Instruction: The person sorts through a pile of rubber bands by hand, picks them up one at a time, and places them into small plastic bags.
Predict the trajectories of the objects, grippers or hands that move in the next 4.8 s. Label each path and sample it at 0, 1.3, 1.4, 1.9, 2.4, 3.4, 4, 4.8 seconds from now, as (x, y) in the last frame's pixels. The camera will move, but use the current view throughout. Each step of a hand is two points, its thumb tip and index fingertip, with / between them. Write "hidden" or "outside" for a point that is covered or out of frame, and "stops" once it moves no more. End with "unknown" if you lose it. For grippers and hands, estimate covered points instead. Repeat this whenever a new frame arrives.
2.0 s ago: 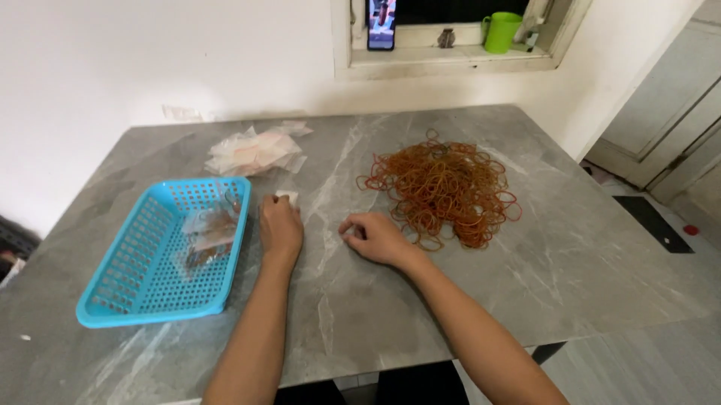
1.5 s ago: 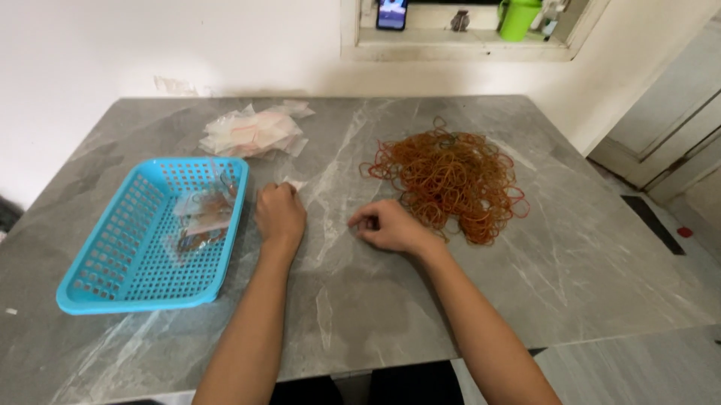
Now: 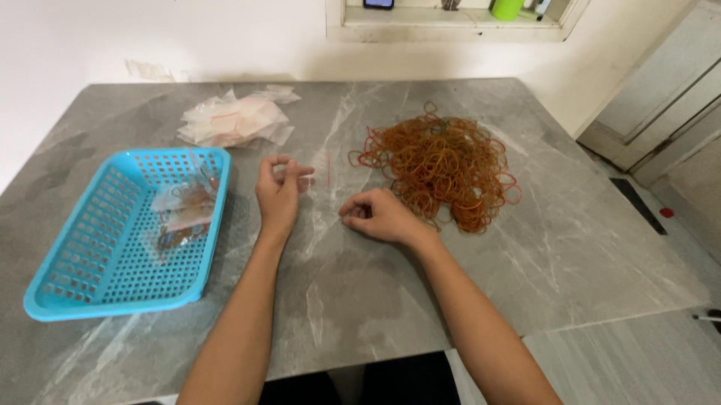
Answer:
small clear zip bag: (309, 171) (339, 178) (339, 174) (347, 182) (343, 186) (350, 188) (348, 191) (344, 197)
left hand: (293, 160)/(291, 161) (331, 170)/(316, 152) (331, 167)/(318, 154) (362, 172)/(354, 171) (354, 179)/(352, 179) (352, 187)/(348, 184) (351, 186)/(352, 190) (349, 190)/(346, 186)
right hand: (347, 224)/(341, 217) (364, 180)/(364, 179) (363, 180)/(364, 181) (367, 178)/(370, 178) (358, 194)/(360, 181) (365, 191)/(360, 183) (684, 251)/(660, 230) (360, 222)/(360, 201)

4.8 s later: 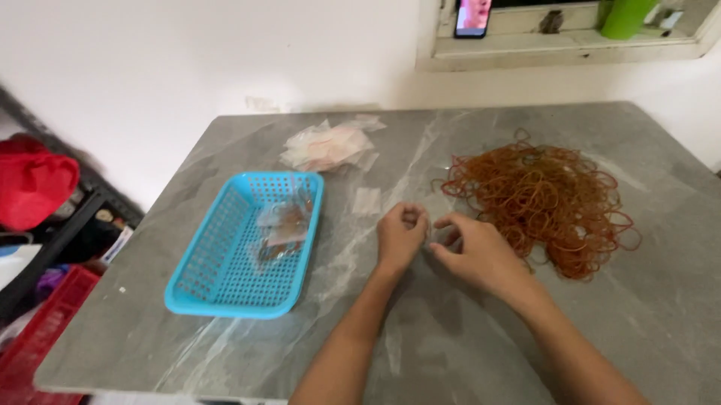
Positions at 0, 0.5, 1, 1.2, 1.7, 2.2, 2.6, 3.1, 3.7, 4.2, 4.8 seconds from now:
small clear zip bag: (419, 223) (424, 221) (424, 218) (432, 217) (435, 216) (431, 208) (430, 210) (429, 208) (428, 209) (432, 218) (436, 217)
red rubber band: hidden hidden hidden hidden hidden hidden hidden hidden (463, 189) (449, 213) (450, 219)
left hand: (424, 217)/(421, 212) (429, 218)/(423, 220) (423, 222)/(413, 207) (437, 223)/(428, 203) (449, 240)/(447, 196) (453, 226)/(437, 188) (452, 225)/(434, 188) (451, 224)/(433, 187) (453, 226)/(431, 185) (454, 238)/(441, 192) (463, 237)/(439, 192)
right hand: (434, 248)/(435, 228) (436, 236)/(431, 215) (445, 221)/(444, 217) (449, 217)/(447, 212) (444, 216)/(448, 210) (477, 215)/(480, 207) (479, 221)/(481, 214) (481, 203)/(481, 192) (477, 193)/(483, 180) (461, 209)/(464, 186) (450, 211)/(450, 210)

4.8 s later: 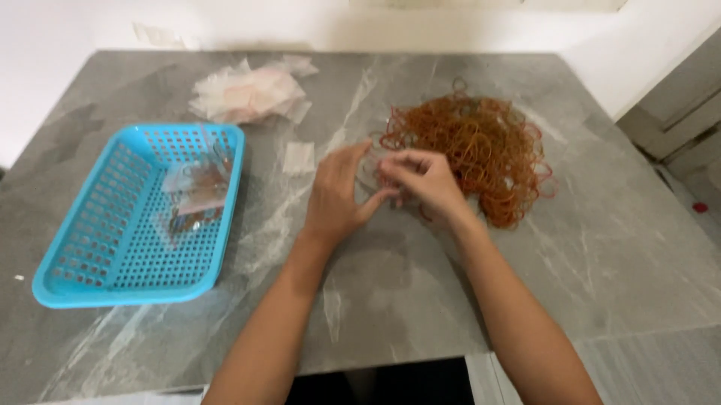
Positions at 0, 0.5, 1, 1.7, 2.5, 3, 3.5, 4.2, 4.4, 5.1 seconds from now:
small clear zip bag: (367, 172) (375, 168) (376, 166) (374, 173) (351, 159) (352, 160) (358, 160) (362, 162) stops
red rubber band: (382, 173) (380, 164) (386, 167) (375, 181) (350, 167) (348, 169) (354, 168) (358, 170) stops
amber rubber band: hidden hidden hidden hidden hidden hidden (390, 140) (377, 155) (375, 159) (395, 146)
left hand: (395, 192)/(369, 144) (393, 176)/(346, 129) (356, 155)/(342, 142) (401, 202)/(382, 145) (373, 164)/(347, 135) (373, 167)/(348, 136) (380, 173)/(355, 136) (386, 177)/(360, 139) stops
right hand: (381, 165)/(382, 164) (390, 160)/(393, 161) (396, 167)/(402, 159) (383, 160)/(392, 168) (391, 183)/(388, 170) (391, 160)/(392, 159) (403, 138)/(396, 141) (390, 148)/(389, 154) (387, 151)/(387, 159) (407, 142)/(405, 150)

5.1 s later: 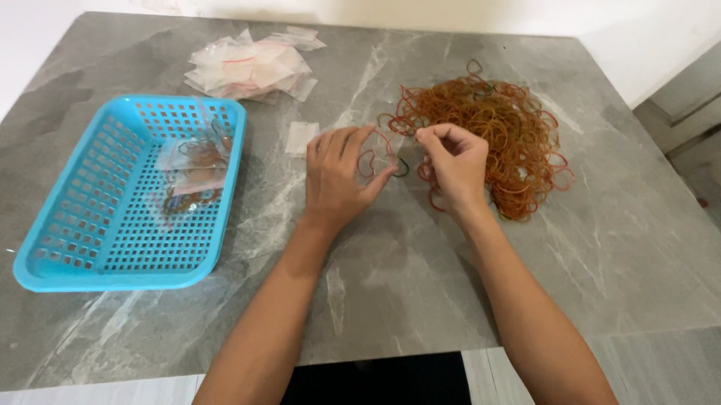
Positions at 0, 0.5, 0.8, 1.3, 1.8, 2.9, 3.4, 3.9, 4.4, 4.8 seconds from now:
small clear zip bag: (372, 154) (375, 158) (375, 157) (374, 158) (368, 153) (379, 162) (369, 155) (354, 140) (355, 152) (353, 142)
dark green rubber band: (399, 168) (399, 168) (399, 168) (399, 166) (399, 164) (395, 165) (389, 147) (364, 139) (363, 150) (360, 140)
amber rubber band: (407, 137) (387, 151) (389, 150) (380, 159) (370, 153) hidden hidden hidden hidden hidden
left hand: (397, 171)/(373, 129) (398, 176)/(377, 132) (397, 175)/(375, 132) (389, 177)/(377, 132) (390, 162)/(366, 127) (395, 183)/(384, 138) (394, 166)/(371, 128) (381, 142)/(353, 115) (378, 154)/(352, 128) (378, 143)/(352, 120)
right hand: (420, 133)/(417, 142) (399, 146)/(398, 153) (400, 143)/(398, 149) (394, 156)/(393, 155) (403, 171)/(409, 166) (399, 151)/(396, 146) (414, 137)/(411, 123) (418, 178)/(421, 166) (414, 175)/(423, 177) (421, 167)/(426, 165)

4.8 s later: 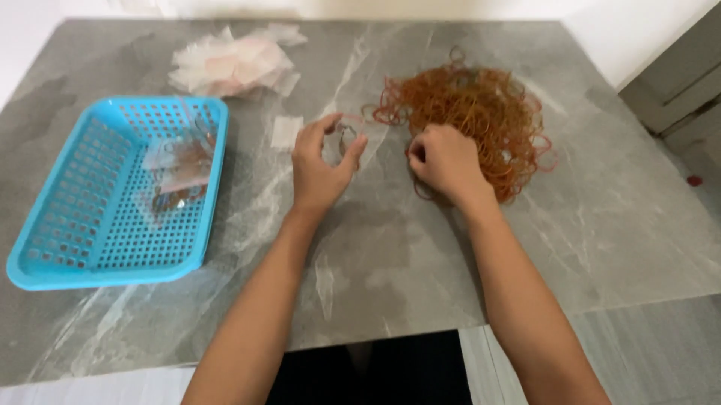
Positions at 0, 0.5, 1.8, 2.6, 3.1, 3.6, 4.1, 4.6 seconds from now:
small clear zip bag: (341, 138) (342, 138) (360, 147) (366, 149) stops
dark green rubber band: (346, 137) (345, 137) (361, 149) (364, 151) (362, 158) (360, 154) (361, 153) (366, 157)
orange rubber band: hidden hidden (380, 137) (378, 139) (368, 152) (365, 148) hidden hidden
left hand: (365, 139)/(339, 117) (362, 138)/(338, 115) (385, 162)/(361, 124) (389, 163)/(369, 127) (384, 169)/(363, 134) (383, 157)/(361, 127) (384, 160)/(359, 125) (392, 165)/(367, 128)
right hand: (411, 160)/(416, 158) (409, 161)/(414, 157) (395, 129)/(393, 133) (390, 131)/(388, 131) (392, 131)/(395, 130) (408, 164)/(410, 163) (400, 124)/(397, 127) (405, 117)/(399, 121)

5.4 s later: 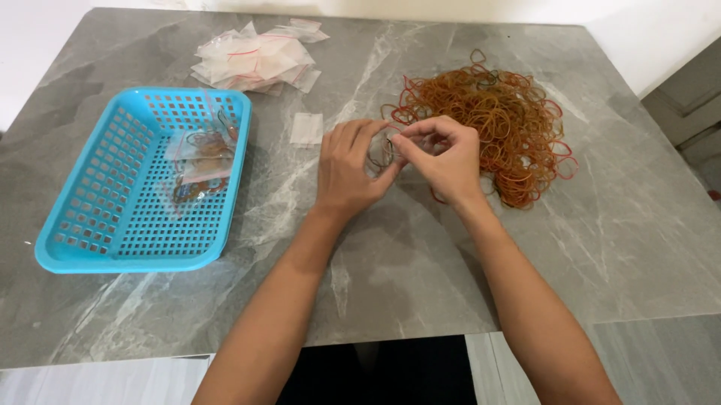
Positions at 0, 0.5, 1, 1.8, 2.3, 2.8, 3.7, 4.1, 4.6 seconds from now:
small clear zip bag: (382, 150) (383, 148) (382, 149) (388, 143) (393, 134) (387, 126) (389, 129) (394, 127) (395, 126)
red rubber band: hidden hidden hidden hidden (379, 143) (370, 134) (373, 135) (377, 126) (377, 126)
dark green rubber band: (377, 158) (377, 156) (375, 161) (382, 152) (389, 138) (383, 129) (390, 134) stops
red rubber band: (386, 146) (389, 148) (381, 155) (386, 154) (392, 141) (387, 132) (387, 137) hidden hidden
left hand: (404, 164)/(387, 125) (402, 159)/(385, 123) (397, 160)/(389, 126) (396, 170)/(384, 117) (375, 130)/(364, 109) (366, 120)/(356, 101) (371, 120)/(360, 102) (385, 136)/(372, 113) (387, 138)/(378, 113)
right hand: (393, 139)/(404, 131) (400, 131)/(397, 143) (383, 152)/(383, 150) (395, 138)/(390, 149) (406, 126)/(399, 125) (412, 122)/(417, 117) (399, 141)/(420, 108) stops

